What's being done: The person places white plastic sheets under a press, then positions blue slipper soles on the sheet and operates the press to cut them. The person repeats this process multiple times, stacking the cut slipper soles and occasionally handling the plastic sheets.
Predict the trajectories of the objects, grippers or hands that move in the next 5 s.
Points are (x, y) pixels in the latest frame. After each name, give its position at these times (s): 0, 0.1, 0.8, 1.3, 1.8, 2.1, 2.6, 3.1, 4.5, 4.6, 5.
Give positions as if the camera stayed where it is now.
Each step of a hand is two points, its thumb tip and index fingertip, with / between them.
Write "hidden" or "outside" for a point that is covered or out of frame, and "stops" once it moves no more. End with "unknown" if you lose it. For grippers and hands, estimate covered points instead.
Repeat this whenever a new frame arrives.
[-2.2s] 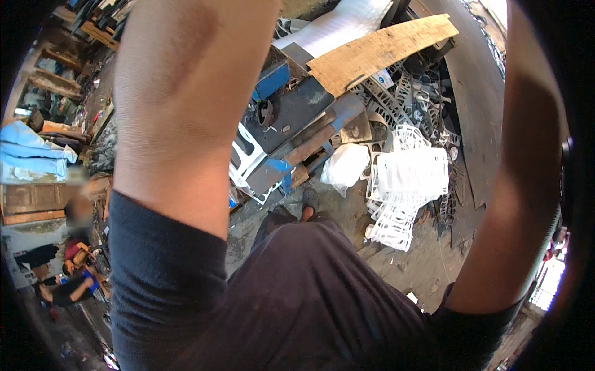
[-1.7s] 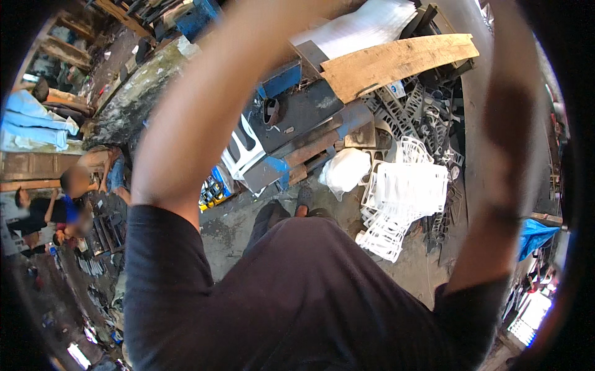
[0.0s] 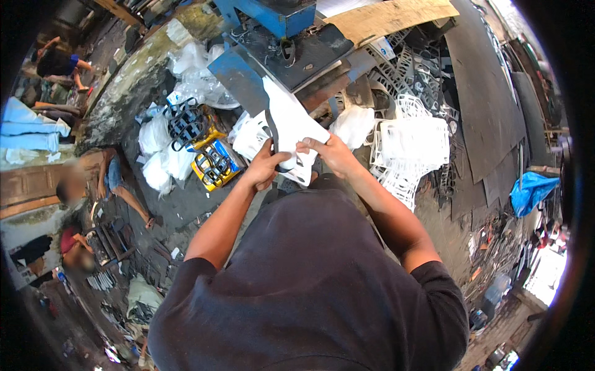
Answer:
perforated white foam sheet: (297, 128) (299, 125) (378, 120) (451, 141) (437, 130) (430, 125) (408, 146) stops
blue sole-shaped cutting die: (272, 130) (269, 125) (291, 114) (333, 91) (361, 83) (366, 84) (386, 84) (387, 83) hidden hidden hidden
stack of white foam soles: (282, 125) (280, 131) (317, 103) (368, 77) (399, 75) (405, 76) (417, 68) (409, 79) (369, 104) (366, 107) (366, 108)
left hand: (289, 151)/(281, 138) (283, 158)/(281, 141) (282, 145)/(290, 128) (332, 114)/(327, 103) (367, 103)/(355, 96) (373, 107)/(359, 92) (372, 118)/(370, 87) (384, 103)/(382, 68) (364, 134)/(360, 116) (362, 136)/(357, 116) (359, 131)/(353, 114)
right hand: (308, 141)/(304, 139) (315, 135)/(310, 132) (460, 112)/(455, 113) (548, 130)/(553, 136) unknown

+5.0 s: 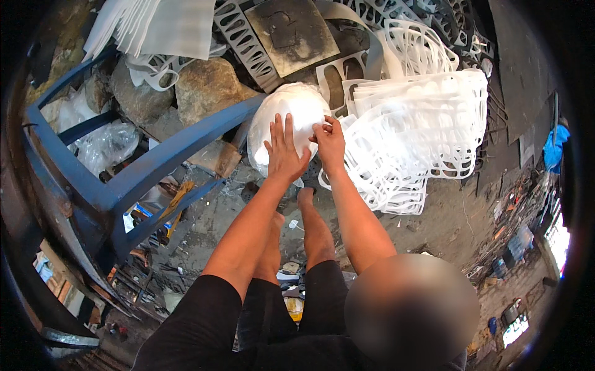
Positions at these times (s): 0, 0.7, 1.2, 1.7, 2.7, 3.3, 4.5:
stack of white foam soles: (292, 125) (295, 120) (287, 137) (298, 123) (288, 123) (291, 121) (279, 136)
clear plastic bag of white soles: (289, 128) (294, 123) (292, 131) (295, 128) (294, 127) (281, 140) (273, 162)
left hand: (306, 145)/(285, 115) (317, 133)/(303, 110) (263, 143)/(248, 137) (262, 151)/(256, 148) (283, 79)/(278, 67) (249, 158)/(238, 156) (234, 171)/(229, 170)
right hand: (314, 126)/(324, 119) (320, 131)/(331, 131) (302, 155)/(320, 138) (287, 126)/(327, 112) (298, 109)/(318, 99) (264, 144)/(270, 122) (316, 115)/(329, 105)

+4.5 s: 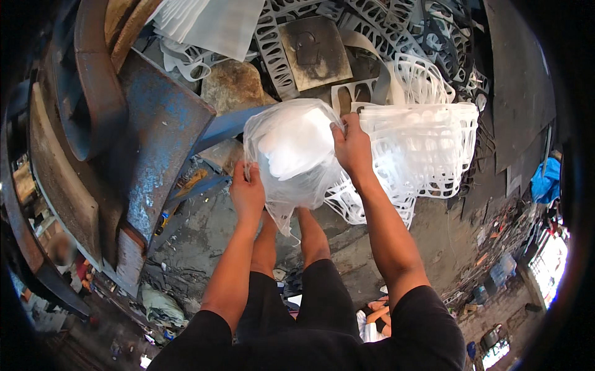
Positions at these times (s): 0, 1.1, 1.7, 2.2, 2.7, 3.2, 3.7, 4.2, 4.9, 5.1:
perforated white foam sheet: (414, 153) (423, 164) (414, 141) stops
clear plastic bag of white soles: (293, 156) (284, 149) (294, 141) (319, 134) stops
long white foam sheets: (169, 14) (169, 14) (169, 14) (169, 14) (169, 14) (169, 14) (169, 14) (169, 14) outside outside
left hand: (255, 160)/(249, 159) (252, 159)/(241, 158) (241, 161)/(232, 156) (191, 299)/(171, 278) unknown
right hand: (335, 122)/(346, 116) (370, 150)/(371, 142) (343, 125)/(346, 112) (324, 207)/(331, 186) unknown

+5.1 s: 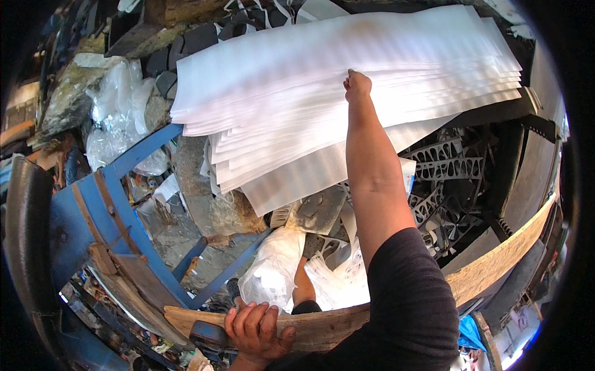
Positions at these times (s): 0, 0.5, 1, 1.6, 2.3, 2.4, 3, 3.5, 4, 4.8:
long white foam sheets: (337, 54) (335, 54) (336, 50) (330, 28) hidden hidden hidden outside outside outside
left hand: (293, 328)/(271, 311) (294, 328)/(273, 311) (294, 329)/(273, 311) (292, 321)/(276, 305) (319, 344)/(235, 364) unknown
right hand: (350, 69)/(349, 71) (354, 73)/(353, 77) (351, 61)/(352, 67) (348, 30)/(345, 34) unknown

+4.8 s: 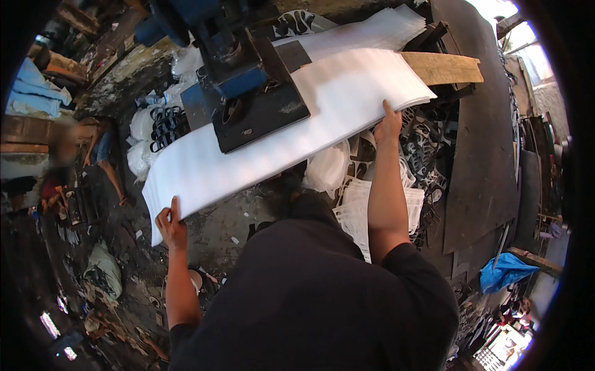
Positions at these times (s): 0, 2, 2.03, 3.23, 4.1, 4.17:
long white foam sheets: (297, 134) (273, 109) (274, 111) (286, 113) (282, 121) (284, 121)
left hand: (173, 218)/(178, 198) (198, 153)/(201, 151) (203, 155)/(204, 152) (217, 135)/(215, 136) (209, 143)/(209, 143) (210, 142)/(211, 143)
right hand: (386, 101)/(390, 99) (262, 193)/(269, 186) (252, 192)/(259, 185) (233, 190)/(239, 193) stops

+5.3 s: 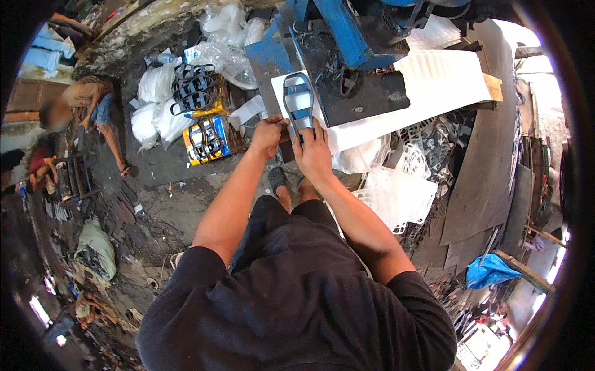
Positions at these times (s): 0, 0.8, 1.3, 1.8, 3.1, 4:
blue sole-shaped cutting die: (299, 107) (294, 113) hidden hidden (331, 132) hidden
long white foam sheets: (386, 111) (408, 99) (408, 82) (398, 95) (405, 93) (417, 75)
left hand: (286, 119)/(290, 118) (282, 119)/(279, 116) (289, 102)/(295, 99) (289, 70)/(284, 64) (294, 65)/(300, 61) (291, 72)/(305, 89)
right hand: (298, 140)/(304, 130) (393, 125)/(391, 133) (412, 102)/(405, 110) (393, 122)/(386, 123) (324, 137)/(338, 127) (358, 122)/(352, 123)

